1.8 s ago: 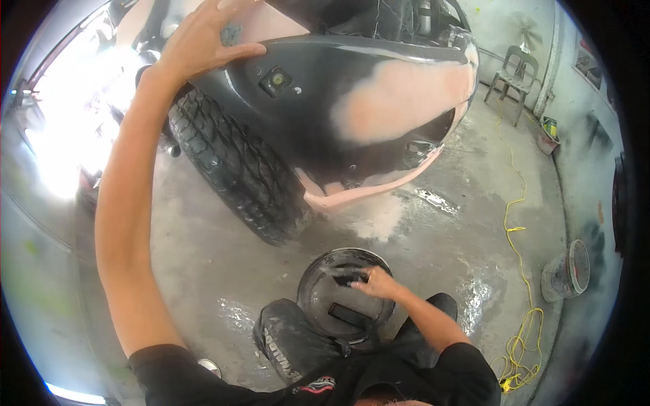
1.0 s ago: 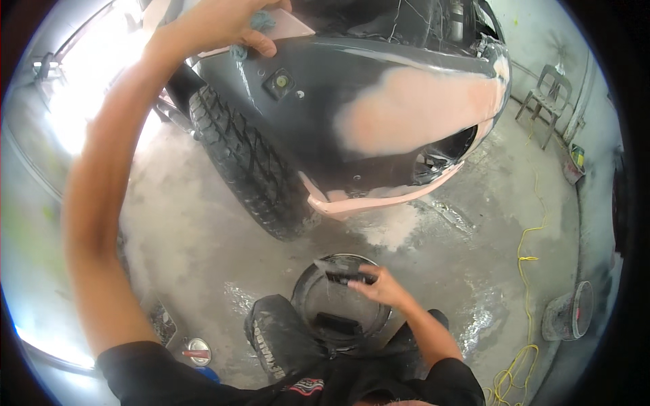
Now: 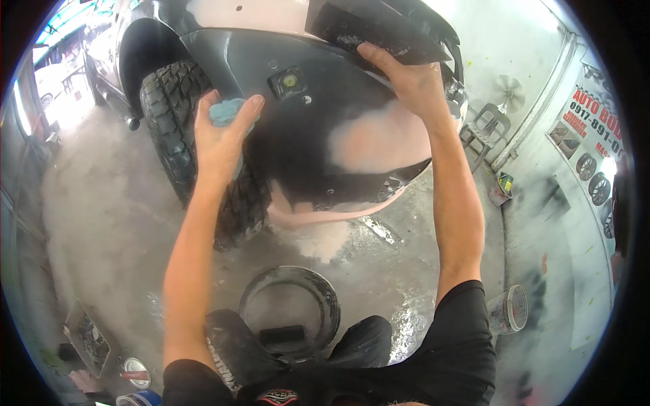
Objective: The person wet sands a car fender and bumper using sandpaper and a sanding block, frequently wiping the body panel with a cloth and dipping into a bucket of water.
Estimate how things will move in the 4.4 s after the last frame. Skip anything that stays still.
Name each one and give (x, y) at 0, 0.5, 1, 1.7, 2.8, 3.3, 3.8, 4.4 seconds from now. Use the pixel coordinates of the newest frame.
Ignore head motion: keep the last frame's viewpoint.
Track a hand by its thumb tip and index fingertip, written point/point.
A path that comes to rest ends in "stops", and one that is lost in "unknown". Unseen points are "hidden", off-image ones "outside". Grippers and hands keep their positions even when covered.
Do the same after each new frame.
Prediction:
blue cloth: (226, 112) (198, 145) stops
black sandpaper sheet: (378, 30) (362, 47) (384, 50) (364, 42) (400, 45) (349, 35) (332, 19) (373, 48)
left hand: (257, 98)/(226, 94) (217, 136)/(205, 126) stops
right hand: (362, 48)/(366, 29) (359, 58)/(361, 46) (378, 60)/(383, 54) (361, 56)/(369, 46) (391, 62)/(398, 55) (348, 49)/(360, 43) (325, 36)/(332, 24) (371, 55)/(371, 44)

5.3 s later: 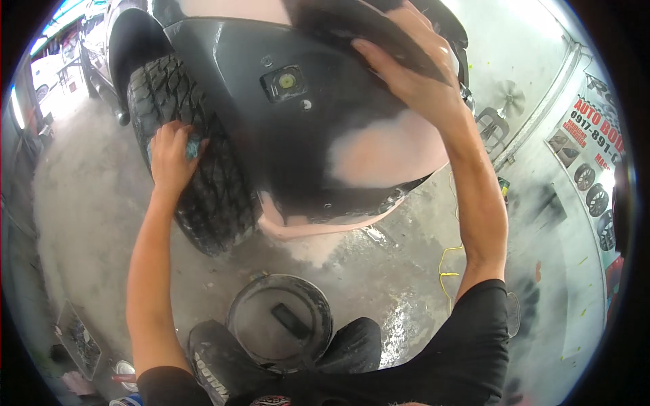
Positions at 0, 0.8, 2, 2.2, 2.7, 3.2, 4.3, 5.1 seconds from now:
blue cloth: (183, 149) (186, 148) (188, 148) (185, 147) (199, 29) (230, 19) (191, 154) (192, 156)
black sandpaper sheet: (371, 28) (335, 22) (362, 42) (451, 79) (459, 67) (446, 62) (339, 22) (408, 51)
left hand: (200, 141)/(190, 128) (205, 139)/(193, 127) (206, 141)/(194, 128) (203, 140)/(192, 128) (231, 16)/(210, 13) (262, 12)/outside (209, 144)/(202, 137) (213, 143)/(204, 136)
right hand: (363, 46)/(366, 23) (340, 39)/(348, 30) (379, 60)/(384, 47) (442, 96)/(448, 86) (437, 77)/(444, 66) (426, 70)/(429, 59) (343, 46)/(361, 42) (405, 66)/(413, 57)

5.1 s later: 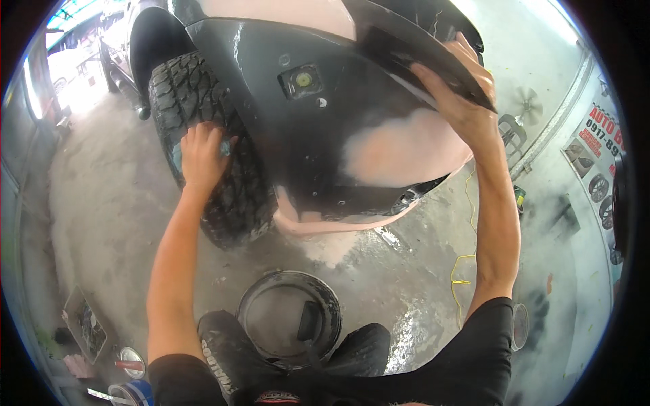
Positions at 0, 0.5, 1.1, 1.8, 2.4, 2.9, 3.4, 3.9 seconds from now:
black sandpaper sheet: (418, 53) (404, 39) (396, 38) (376, 46) (429, 35) (375, 28) (379, 30) (375, 24)
right hand: (416, 67)/(423, 59) (396, 53)/(405, 43) (384, 58)/(398, 48) (385, 62)/(388, 49) (414, 53)/(415, 34) (359, 41)/(366, 31) (364, 44)/(370, 36) (343, 35)/(343, 9)

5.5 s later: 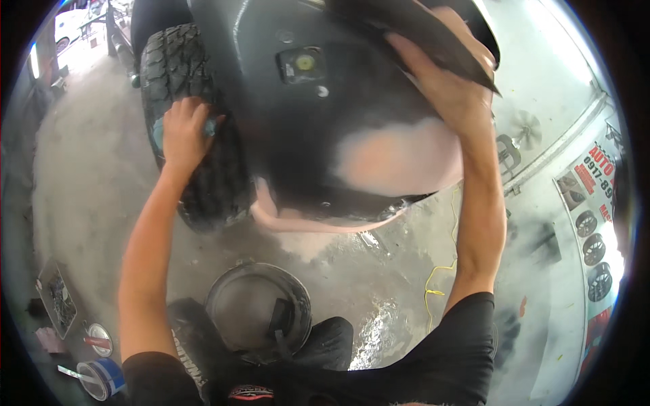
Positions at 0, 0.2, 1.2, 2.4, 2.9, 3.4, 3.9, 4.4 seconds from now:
black sandpaper sheet: (418, 35) (410, 21) (420, 28) (400, 26) (424, 39) (399, 16) (392, 10) (407, 25)
right hand: (401, 39)/(405, 12) (383, 28)/(395, 5) (409, 51)/(426, 45) (390, 38)/(397, 22) (404, 44)/(417, 37) (363, 20)/outside (374, 23)/(392, 16) (389, 45)/(403, 36)

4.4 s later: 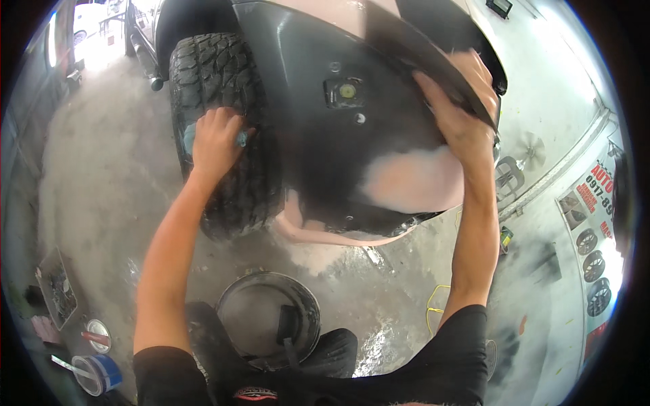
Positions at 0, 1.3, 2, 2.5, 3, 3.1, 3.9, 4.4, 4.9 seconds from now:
black sandpaper sheet: (427, 59) (452, 84) (416, 59) (432, 64) (422, 63) (422, 58) (449, 83) (443, 86) (450, 77)
right hand: (410, 76)/(422, 69) (435, 97)/(444, 92) (413, 76)/(421, 68) (410, 72)/(420, 66) (412, 75)/(419, 73) (402, 66)/(410, 62) (439, 97)/(446, 89) (436, 104)/(443, 100) (428, 82)/(438, 82)

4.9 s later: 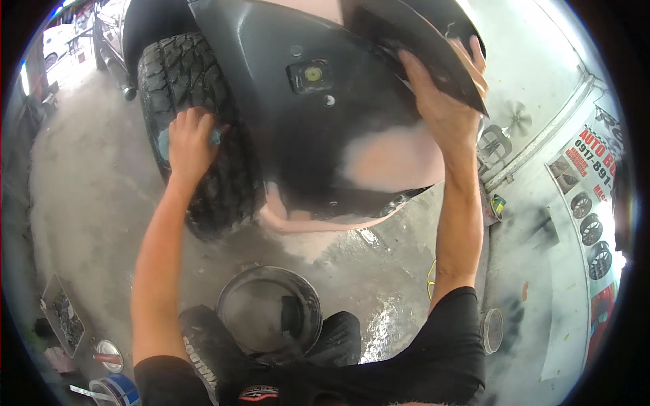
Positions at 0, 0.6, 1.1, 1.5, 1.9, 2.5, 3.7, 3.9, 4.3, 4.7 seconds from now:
black sandpaper sheet: (418, 47) (388, 33) (385, 39) (319, 7) (334, 15) (336, 14) (463, 81) (429, 63) (412, 48) (356, 23)
right hand: (395, 55)/(406, 53) (376, 47)/(380, 37) (378, 48)/(386, 40) (352, 33)/(359, 34) (359, 41)/(367, 45) (325, 21)/(336, 25) (450, 92)/(456, 77) (420, 80)/(428, 60) (399, 61)/(407, 48) (369, 45)/(380, 42)

